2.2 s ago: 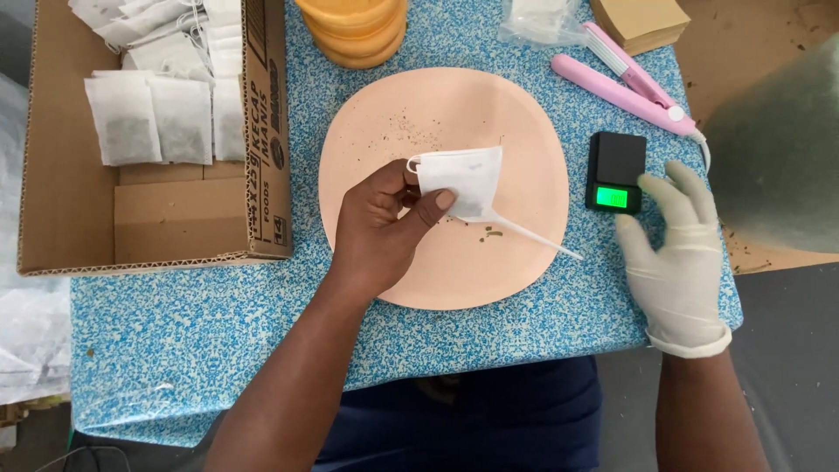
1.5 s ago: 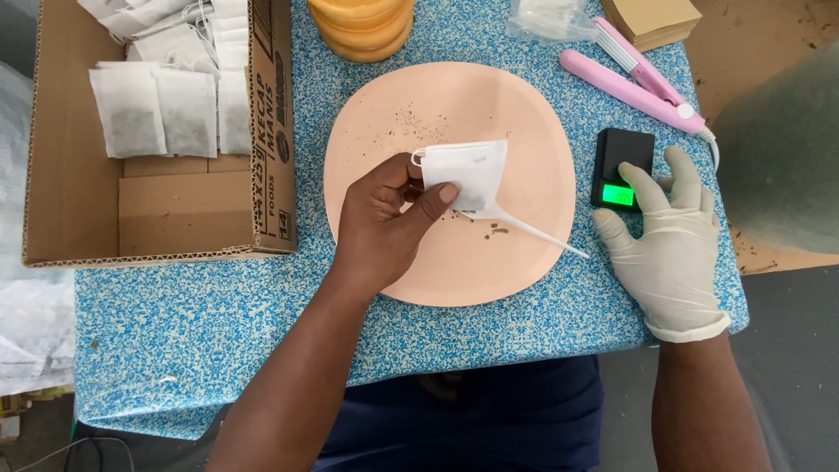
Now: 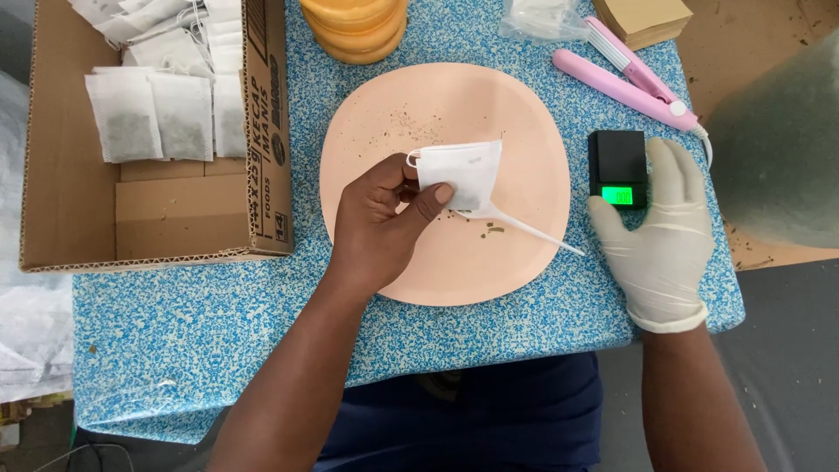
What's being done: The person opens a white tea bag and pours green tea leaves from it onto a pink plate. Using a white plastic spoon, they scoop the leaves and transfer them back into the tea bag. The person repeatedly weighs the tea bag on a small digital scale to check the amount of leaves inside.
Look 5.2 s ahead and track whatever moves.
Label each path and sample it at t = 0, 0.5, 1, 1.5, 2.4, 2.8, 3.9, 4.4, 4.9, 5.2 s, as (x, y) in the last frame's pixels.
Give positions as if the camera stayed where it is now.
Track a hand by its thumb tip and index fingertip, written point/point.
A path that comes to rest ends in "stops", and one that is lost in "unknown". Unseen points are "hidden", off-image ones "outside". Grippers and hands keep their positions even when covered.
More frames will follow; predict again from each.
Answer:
white tea bag: (459, 174) (456, 176) (461, 178) (469, 184) (638, 136) (625, 146) stops
right hand: (597, 198)/(651, 142) (625, 215)/(646, 187) (635, 212)/(659, 178) (491, 212)/(491, 169) (651, 159)/(670, 124) (655, 159)/(668, 127) (700, 145)/(708, 134) stops

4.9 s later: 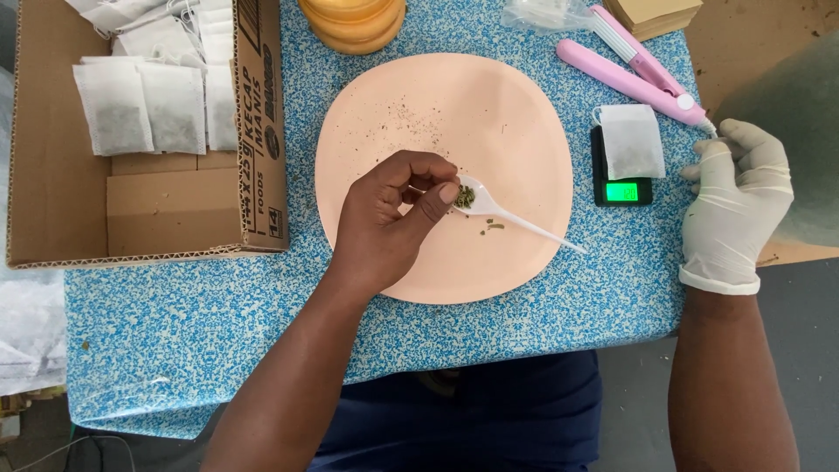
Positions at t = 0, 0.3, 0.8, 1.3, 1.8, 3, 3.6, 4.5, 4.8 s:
white tea bag: (631, 142) (631, 142) (631, 142) (632, 141) (634, 140) (385, 141) (411, 158) (415, 161) (417, 164)
white plastic spoon: (511, 218) (511, 218) (511, 218) (511, 218) (511, 218) (491, 211) (527, 176) (503, 194) (505, 199)
left hand: (453, 190)/(453, 173) (451, 188)/(451, 172) (448, 187)/(448, 171) (446, 187)/(445, 169) (447, 185)/(447, 170) (367, 142)/(356, 172) (392, 157)/(398, 143) (393, 161)/(395, 156) (396, 163)/(395, 159)
right hand: (709, 142)/(720, 127) (711, 143)/(721, 128) (678, 130)/(685, 109) (658, 119)/(668, 98) (666, 112)/(684, 83) (501, 220)/(507, 206) (539, 182)/(540, 179) (521, 197)/(515, 196) (518, 200)/(515, 204)

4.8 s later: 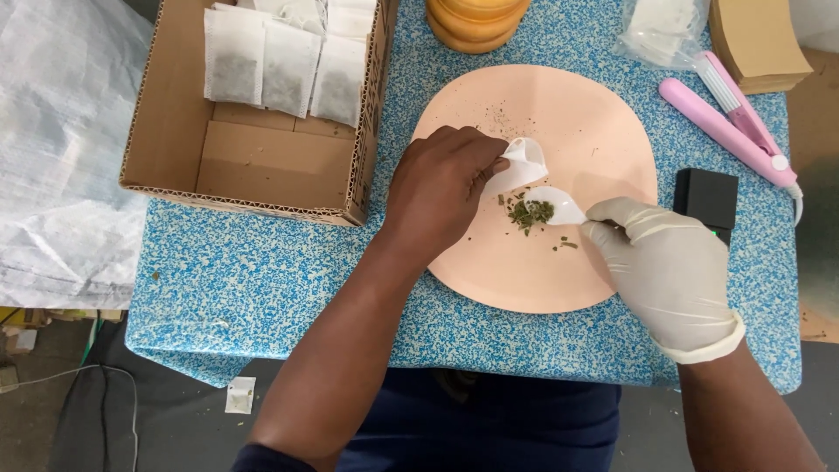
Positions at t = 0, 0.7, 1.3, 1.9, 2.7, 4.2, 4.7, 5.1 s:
white tea bag: (518, 167) (525, 175) (532, 187) (534, 187) (533, 184) (549, 161) (586, 195) (595, 194)
white plastic spoon: (586, 219) (635, 187) (620, 167) (622, 167) (626, 167) (580, 230) (596, 236) (596, 236)
left hand: (500, 161)/(498, 157) (506, 169)/(509, 166) (517, 179)/(523, 176) (519, 175)/(516, 187) (517, 174)/(518, 174) (525, 163)/(542, 143) (563, 210)/(578, 158) (562, 213)/(569, 186)
right hand: (599, 222)/(592, 225) (640, 191)/(643, 184) (626, 174)/(625, 173) (627, 173)/(625, 173) (633, 180)/(628, 176) (599, 238)/(591, 216) (614, 202)/(626, 181) (614, 220)/(629, 187)

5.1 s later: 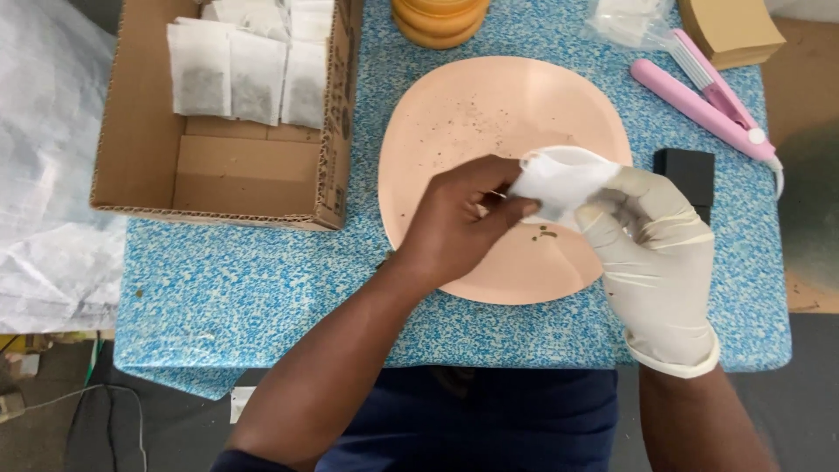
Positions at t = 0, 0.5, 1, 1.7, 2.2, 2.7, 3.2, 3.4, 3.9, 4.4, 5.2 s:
white tea bag: (564, 184) (539, 167) (536, 166) (538, 165) (536, 165) (535, 166) (536, 166) (536, 166) (547, 175) (564, 171) (706, 163)
left hand: (532, 204)/(536, 177) (518, 189)/(516, 175) (516, 189)/(513, 176) (517, 189)/(517, 171) (517, 187)/(516, 169) (515, 187)/(514, 173) (516, 188)/(513, 175) (516, 188)/(513, 175) (530, 196)/(526, 189) (536, 203)/(541, 174) (521, 188)/(524, 158)
right hand: (584, 208)/(597, 173) (739, 203)/(729, 162) (739, 200)/(722, 160) (737, 194)/(722, 160) (735, 196)/(722, 161) (788, 213)/(749, 183) (773, 204)/(734, 188) (774, 201)/(729, 193) (632, 215)/(677, 169) (586, 198)/(620, 143) (725, 182)/(768, 133)

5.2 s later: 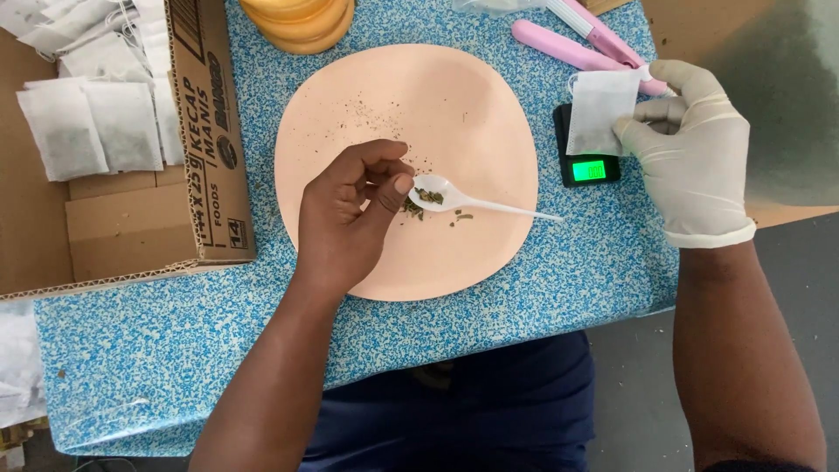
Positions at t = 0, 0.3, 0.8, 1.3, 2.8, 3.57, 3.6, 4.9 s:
white tea bag: (600, 111) (599, 112) (599, 113) (599, 113) (599, 113) (599, 113) (599, 113) (432, 129)
left hand: (405, 181)/(404, 150) (405, 179)/(403, 149) (404, 180)/(402, 150) (404, 180)/(402, 148) (403, 180)/(401, 148) (398, 178)/(397, 149) (398, 177)/(398, 149) (381, 178)/(357, 111)
right hand: (618, 128)/(644, 71) (630, 122)/(640, 75) (665, 98)/(670, 77) (663, 107)/(667, 83) (647, 108)/(654, 83) (633, 90)/(639, 72) (633, 89)/(639, 72) (465, 128)/(487, 67)

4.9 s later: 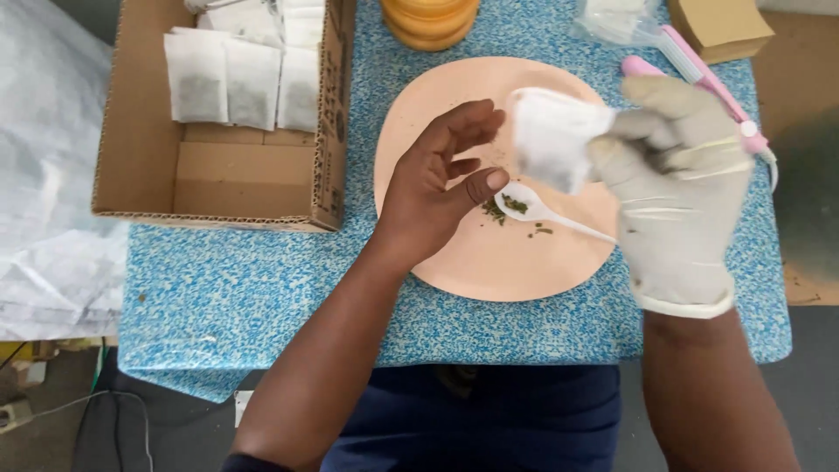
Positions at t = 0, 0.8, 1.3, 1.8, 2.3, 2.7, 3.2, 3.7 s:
white tea bag: (557, 139) (502, 162) (506, 182) (512, 190) (513, 193) (511, 189) (486, 138) (536, 169)
white plastic spoon: (558, 219) (561, 219) (646, 165) (632, 168) (630, 164) (629, 168) (574, 208) hidden
left hand: (500, 175)/(487, 110) (471, 153)/(473, 160) (479, 170)/(493, 169) (485, 179)/(499, 178) (489, 182)/(502, 182) (484, 178)/(500, 175) (453, 139)/(464, 131) (498, 173)/(506, 163)
right hand: (592, 144)/(636, 92) (561, 222)/(570, 213) (655, 169)/(640, 155) (631, 171)/(634, 178) (640, 163)/(652, 198) (632, 175)/(617, 168) (570, 215)/(572, 205) (563, 180)/(556, 158)

